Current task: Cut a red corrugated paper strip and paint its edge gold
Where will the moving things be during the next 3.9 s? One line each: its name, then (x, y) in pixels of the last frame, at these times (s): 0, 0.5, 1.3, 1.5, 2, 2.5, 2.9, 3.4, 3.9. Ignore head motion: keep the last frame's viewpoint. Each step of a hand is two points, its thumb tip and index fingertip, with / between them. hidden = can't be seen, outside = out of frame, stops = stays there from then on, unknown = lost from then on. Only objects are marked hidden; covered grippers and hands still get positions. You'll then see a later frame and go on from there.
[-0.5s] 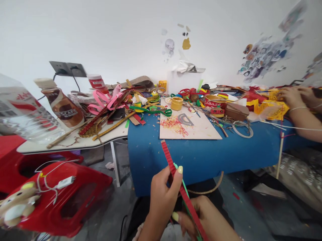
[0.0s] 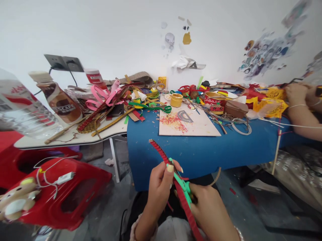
red corrugated paper strip: (178, 187) (173, 193) (178, 181) (180, 183) (180, 184) (182, 184) (182, 185) (182, 186) (159, 187)
mint green craft scissors: (185, 188) (182, 194) (184, 191) (185, 190) (185, 190) (186, 190) (185, 191) (186, 189) (192, 183)
left hand: (172, 162)/(181, 173) (164, 176)/(177, 184) (171, 164)/(171, 180) (174, 168)/(174, 182) (173, 166)/(175, 181) (177, 167)/(177, 179) (177, 168)/(177, 180) (178, 168)/(177, 181) (137, 158)/(146, 157)
right hand: (184, 195)/(181, 202) (188, 203)/(181, 205) (162, 206)/(181, 227) (168, 218)/(181, 225) (168, 203)/(180, 229) (168, 205)/(181, 231) (169, 212)/(180, 229) (170, 207)/(182, 235) (178, 191)/(181, 209)

